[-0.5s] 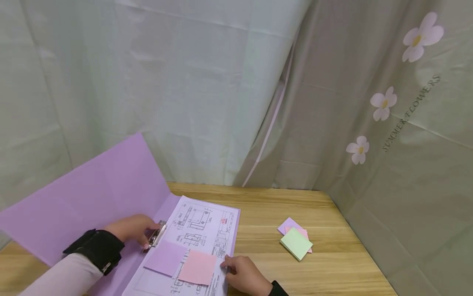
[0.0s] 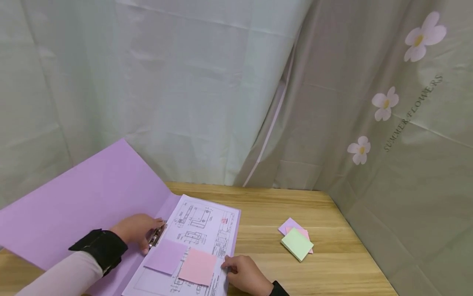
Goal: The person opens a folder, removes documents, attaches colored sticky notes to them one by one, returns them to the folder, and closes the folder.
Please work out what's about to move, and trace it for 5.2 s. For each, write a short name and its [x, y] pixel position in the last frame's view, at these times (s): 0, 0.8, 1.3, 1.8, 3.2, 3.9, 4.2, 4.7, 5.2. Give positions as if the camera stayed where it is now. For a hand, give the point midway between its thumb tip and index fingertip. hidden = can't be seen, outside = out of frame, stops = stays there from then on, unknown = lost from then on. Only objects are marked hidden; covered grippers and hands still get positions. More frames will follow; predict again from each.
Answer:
purple folder: [137, 226] [139, 220] [141, 219] [145, 227] [158, 234] [171, 232] [184, 229] [201, 236] [207, 229]
left hand: [146, 240] [144, 240] [156, 236] [154, 217] [70, 210] [100, 181] [131, 183] [165, 200] [175, 219]
right hand: [216, 275] [212, 279] [214, 276] [221, 268] [239, 255] [240, 253] [240, 248] [247, 236] [256, 227]

